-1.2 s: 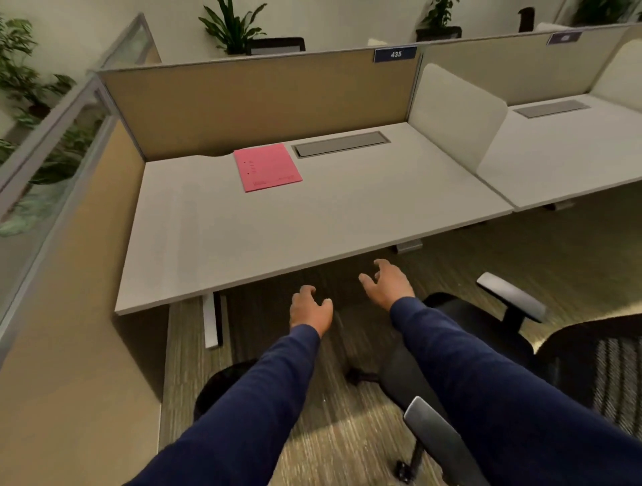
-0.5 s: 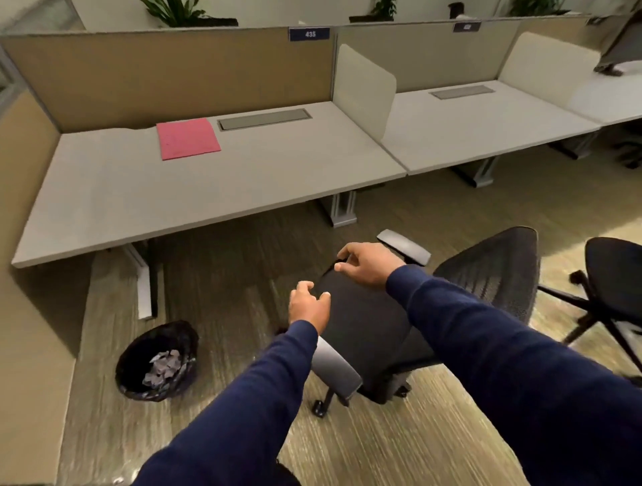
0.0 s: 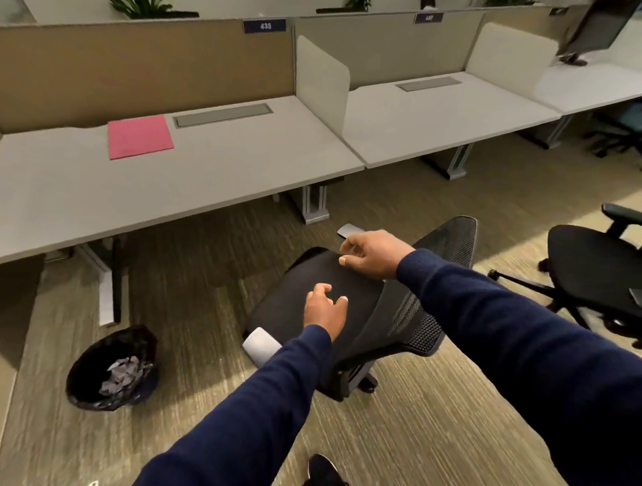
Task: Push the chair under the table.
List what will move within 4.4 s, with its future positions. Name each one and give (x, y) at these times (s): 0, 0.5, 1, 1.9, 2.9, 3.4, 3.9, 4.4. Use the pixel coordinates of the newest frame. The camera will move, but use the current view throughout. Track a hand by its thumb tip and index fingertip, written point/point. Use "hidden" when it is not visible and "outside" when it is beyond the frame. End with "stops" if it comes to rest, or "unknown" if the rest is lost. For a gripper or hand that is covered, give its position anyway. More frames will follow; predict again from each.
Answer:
black mesh-back office chair: (359, 313) (359, 313) (343, 298) (331, 307) (281, 285) (261, 270) (246, 252) (245, 251)
left hand: (343, 298)/(331, 288) (391, 294)/(376, 290) (423, 287)/(405, 293) (454, 294)/(405, 307) (320, 265)/(283, 278) (260, 241)/(232, 253) (216, 203)/(195, 219) (197, 184)/(175, 200)
right hand: (341, 260)/(344, 250) (410, 261)/(407, 254) (467, 264)/(455, 252) (457, 278)/(425, 258) (336, 257)/(334, 240) (277, 237)/(289, 224) (233, 205)/(254, 200) (213, 190)/(235, 186)

